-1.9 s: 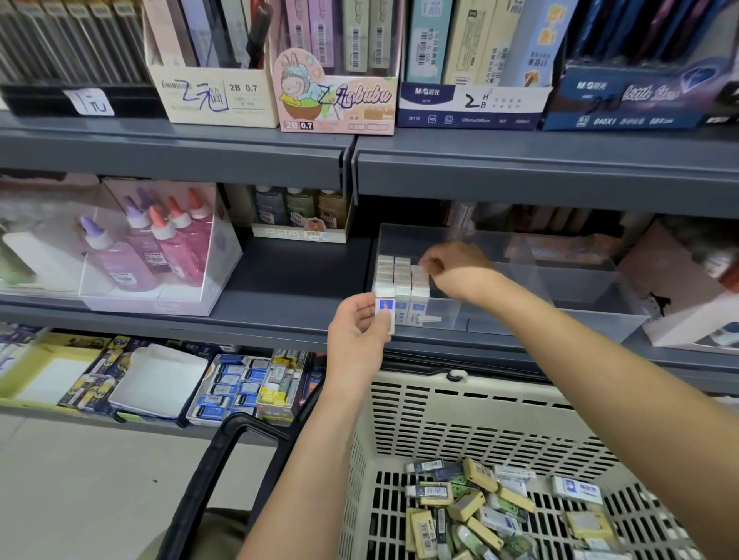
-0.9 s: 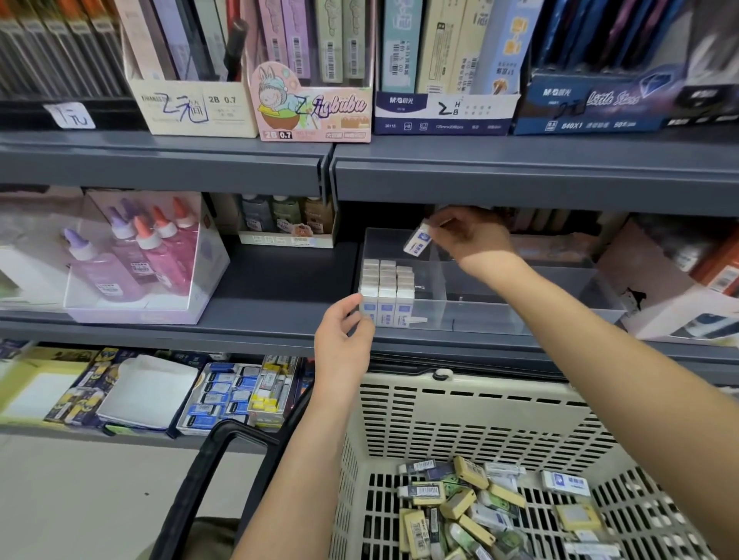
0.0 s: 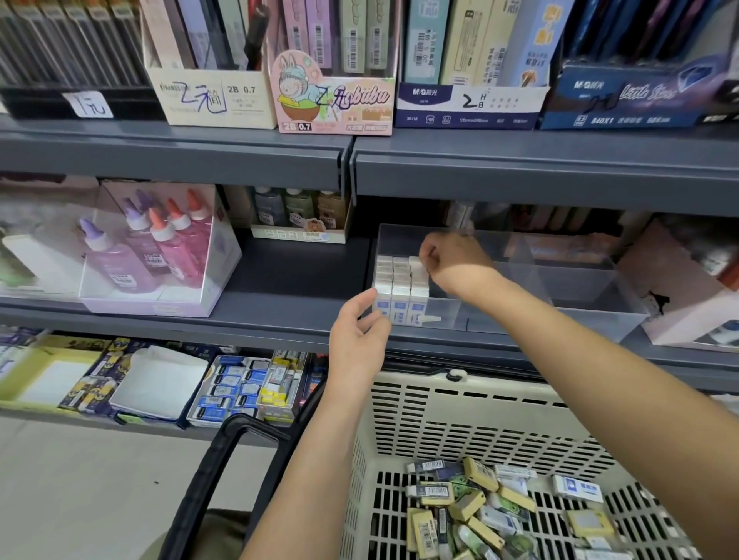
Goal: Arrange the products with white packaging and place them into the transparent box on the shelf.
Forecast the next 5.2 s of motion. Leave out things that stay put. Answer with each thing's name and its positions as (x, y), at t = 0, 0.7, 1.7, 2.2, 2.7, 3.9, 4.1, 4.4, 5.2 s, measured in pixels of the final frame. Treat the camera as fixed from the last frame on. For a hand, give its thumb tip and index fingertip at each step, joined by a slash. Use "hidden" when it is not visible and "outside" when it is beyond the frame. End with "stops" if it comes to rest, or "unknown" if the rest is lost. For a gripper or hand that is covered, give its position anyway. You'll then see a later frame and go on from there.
white eraser with blue label: (515, 472) (515, 472) (501, 489) (474, 479) (481, 494) hidden hidden hidden hidden
white eraser with blue label: (576, 488) (576, 488) (576, 488) (566, 484) (500, 484) (473, 493) (474, 495) (475, 502) (479, 485)
left hand: (384, 316)/(376, 289) (458, 370)/(475, 375) (493, 501)/(490, 468) (483, 498)/(481, 487) (502, 505)/(504, 493) (483, 482)/(497, 490) (483, 484)/(496, 494) (485, 498)/(496, 503) (515, 479)/(508, 473)
right hand: (436, 256)/(421, 262) (530, 386)/(519, 386) (519, 498)/(509, 494) (579, 491)/(583, 488) (506, 485)/(504, 486) outside/(579, 531) outside/(572, 548) outside (517, 502)/(512, 482)

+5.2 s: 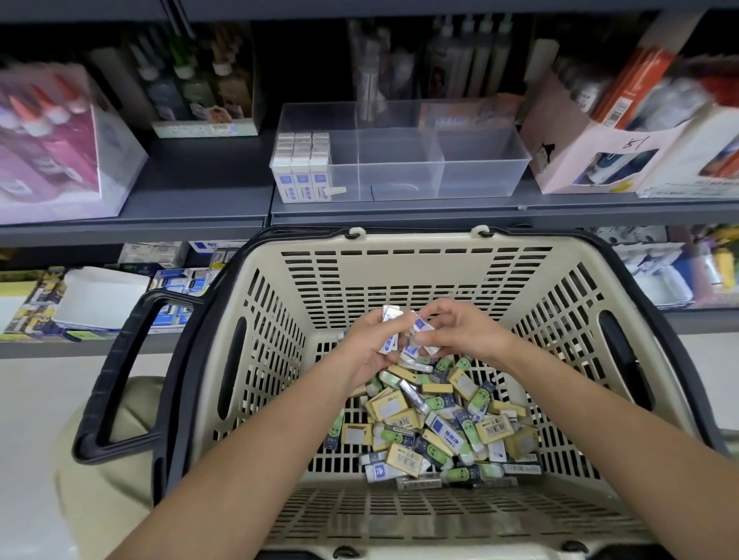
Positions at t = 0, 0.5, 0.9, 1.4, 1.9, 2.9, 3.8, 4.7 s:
white eraser with blue label: hidden (361, 302) (354, 257) (283, 171) (271, 180) (285, 192) (281, 174) (290, 178)
white eraser with blue label: (390, 329) (362, 302) (354, 256) (280, 167) (267, 174) (281, 187) (286, 171) (335, 133)
white eraser with blue label: (410, 350) (392, 307) (386, 272) (321, 186) (308, 191) (336, 136) (338, 162) hidden
white eraser with blue label: (424, 333) (424, 289) (401, 259) (359, 179) (335, 169) (337, 179) stops
left hand: (416, 317)/(413, 315) (383, 291)/(382, 285) (380, 247)/(378, 245) (303, 164)/(300, 160) (290, 173)/(286, 166) (296, 186)/(290, 180) (290, 164)/(298, 159) (295, 166)/(295, 159)
right hand: (416, 332)/(415, 320) (431, 292)/(443, 293) (394, 270)/(388, 254) (359, 167)/(359, 162) (330, 151)/(333, 156) (345, 121)/(349, 118) (337, 144)/(336, 150) (353, 121)/(348, 123)

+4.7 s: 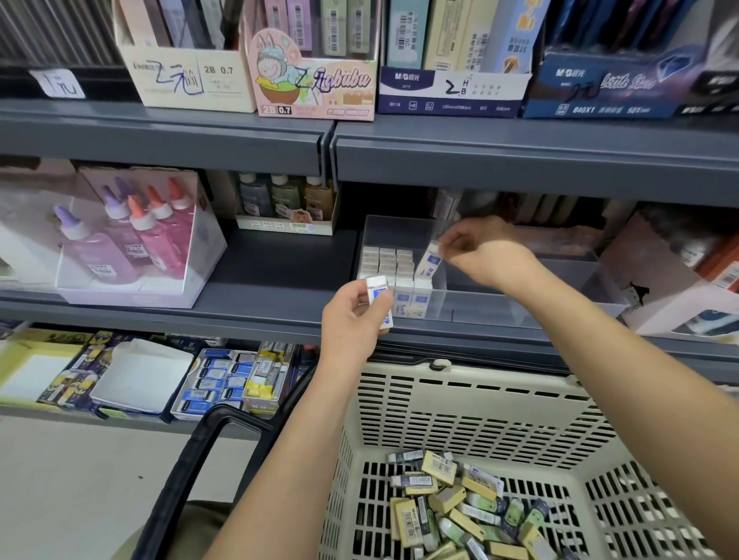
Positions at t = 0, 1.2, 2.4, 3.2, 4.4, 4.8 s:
white eraser with blue label: (379, 300) (437, 245) hidden hidden hidden hidden
white eraser with blue label: outside outside outside hidden (447, 536) (449, 531)
left hand: (387, 291)/(387, 282) (364, 297)/(348, 274) (471, 383)/(480, 387) outside/(494, 539) (457, 489)/(458, 491) (463, 487)/(460, 486)
right hand: (442, 247)/(441, 251) (452, 231)/(446, 227) (502, 379)/(491, 384) outside outside outside

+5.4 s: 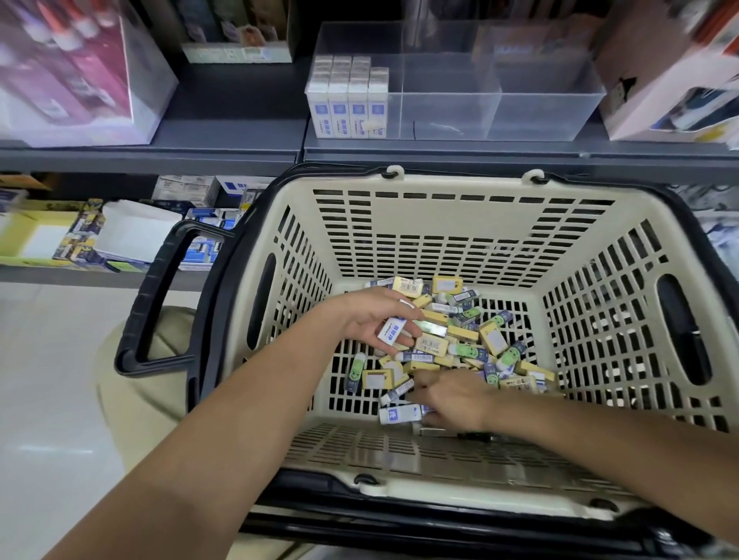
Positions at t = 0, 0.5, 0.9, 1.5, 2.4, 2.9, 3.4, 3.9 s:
white eraser with blue label: (391, 330) (393, 324) (397, 331) (384, 319) (381, 297) (395, 267) (388, 144) (301, 15)
white eraser with blue label: (401, 413) (404, 373) (412, 326) (404, 323) (392, 296) (403, 271) (403, 177) (308, 92)
white eraser with blue label: (428, 399) (428, 399) (428, 399) (428, 399) (425, 343) (432, 282) (428, 191) (405, 19)
left hand: (422, 316)/(421, 318) (409, 312)/(418, 317) (425, 324)/(427, 330) (411, 326)/(412, 319) (405, 311)/(405, 295) (428, 278)/(422, 271) (423, 175)/(420, 176) (330, 87)/(330, 85)
right hand: (424, 413)/(412, 397) (407, 367)/(405, 362) (423, 307)/(419, 319) (429, 388)/(429, 379) (433, 330)/(423, 328) (445, 279)/(442, 265) (422, 205)/(432, 195) (409, 20)/(403, 9)

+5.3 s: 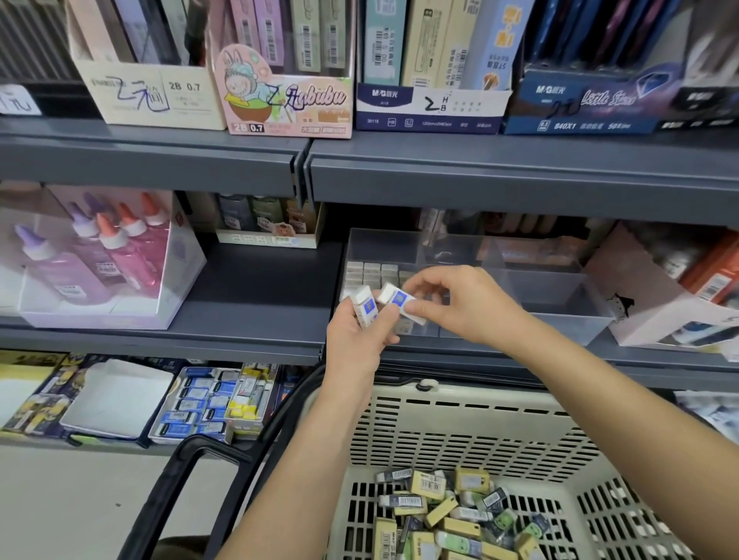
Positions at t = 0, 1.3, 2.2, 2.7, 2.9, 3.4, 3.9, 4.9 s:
white eraser with blue label: (365, 307) (364, 305) (408, 317) (429, 290) (423, 314) stops
white eraser with blue label: (402, 303) (408, 270) stops
left hand: (396, 305)/(392, 300) (373, 303)/(378, 301) (408, 313)/(410, 301) (372, 309)/(371, 295) (383, 316)/(385, 304) (453, 423)/(462, 423) (453, 543)/(462, 511) (463, 537)/(454, 517)
right hand: (401, 303)/(396, 287) (413, 262)/(412, 260) (414, 297)/(407, 289) (422, 276)/(436, 269) (413, 298)/(421, 291) (502, 412)/(497, 399) (490, 531)/(467, 495) (471, 520)/(469, 530)

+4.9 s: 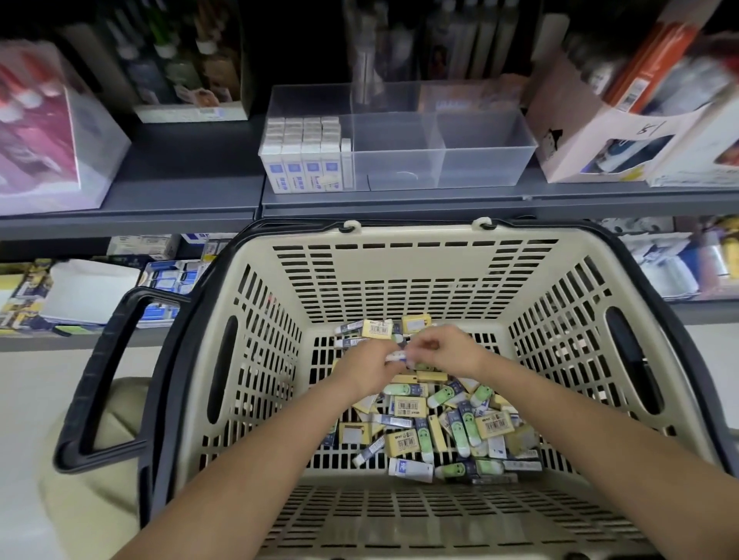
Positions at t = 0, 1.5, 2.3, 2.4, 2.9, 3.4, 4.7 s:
white eraser with blue label: (397, 357) (363, 343) (375, 342) (375, 345) (368, 343) (355, 252) (273, 173)
white eraser with blue label: hidden (407, 332) (392, 342) (391, 345) (379, 343) (369, 270) (297, 175)
white eraser with blue label: (411, 470) (411, 470) (411, 470) (411, 468) (407, 452) (412, 305) (357, 147)
left hand: (404, 361)/(399, 352) (373, 331)/(376, 330) (397, 339)/(393, 334) (398, 340)/(394, 336) (398, 341)/(398, 338) (386, 263)/(387, 255) (297, 162)/(286, 151)
right hand: (409, 348)/(407, 355) (413, 338)/(413, 335) (430, 465)/(430, 467) (427, 471)/(438, 473) (407, 450)/(398, 437) (410, 305)/(413, 284) (346, 126)/(350, 132)

